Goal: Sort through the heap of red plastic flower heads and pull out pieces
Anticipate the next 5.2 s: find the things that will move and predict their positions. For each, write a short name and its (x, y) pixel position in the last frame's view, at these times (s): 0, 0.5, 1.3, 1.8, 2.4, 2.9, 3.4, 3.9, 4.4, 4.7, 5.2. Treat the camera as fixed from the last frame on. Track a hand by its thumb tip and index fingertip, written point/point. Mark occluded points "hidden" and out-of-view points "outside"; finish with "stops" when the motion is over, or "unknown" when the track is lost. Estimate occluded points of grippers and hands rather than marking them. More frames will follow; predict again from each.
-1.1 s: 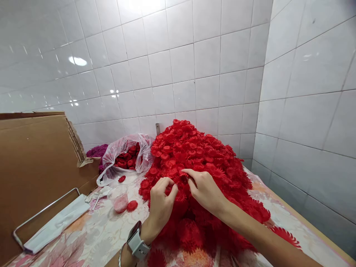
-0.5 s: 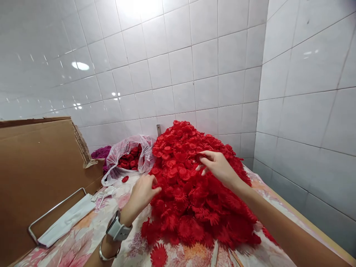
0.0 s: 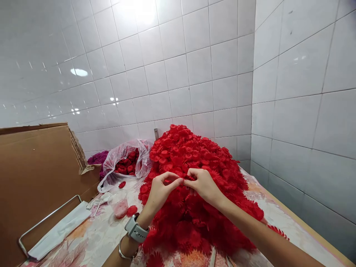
stack of red plastic flower heads: (181, 180) (174, 181) (180, 181) (178, 184) (174, 181) (156, 179) (180, 181) (180, 185) (174, 184) (158, 180) (182, 183)
red plastic flower head: hidden hidden hidden (181, 183) (185, 174) (199, 157) hidden hidden hidden hidden hidden
red plastic flower head: hidden hidden hidden hidden hidden hidden hidden (181, 184) (187, 176) (194, 163) hidden
left hand: (182, 180)/(181, 183) (177, 182)/(174, 191) (178, 184)/(180, 184) (176, 184)/(179, 183) (177, 183)/(179, 183) (155, 180)/(159, 177) (178, 186)/(179, 186) (179, 187)/(181, 188) (175, 184)/(175, 188) (161, 181)/(159, 181) (181, 189)/(183, 186)
right hand: (181, 179)/(191, 183) (186, 174)/(179, 179) (179, 180)/(181, 188) (178, 189)/(179, 193) (185, 174)/(186, 184) (204, 156)/(199, 156) (181, 180)/(181, 185) (176, 184)/(184, 193) (189, 173)/(189, 180) (197, 162)/(194, 163) (180, 180)/(182, 188)

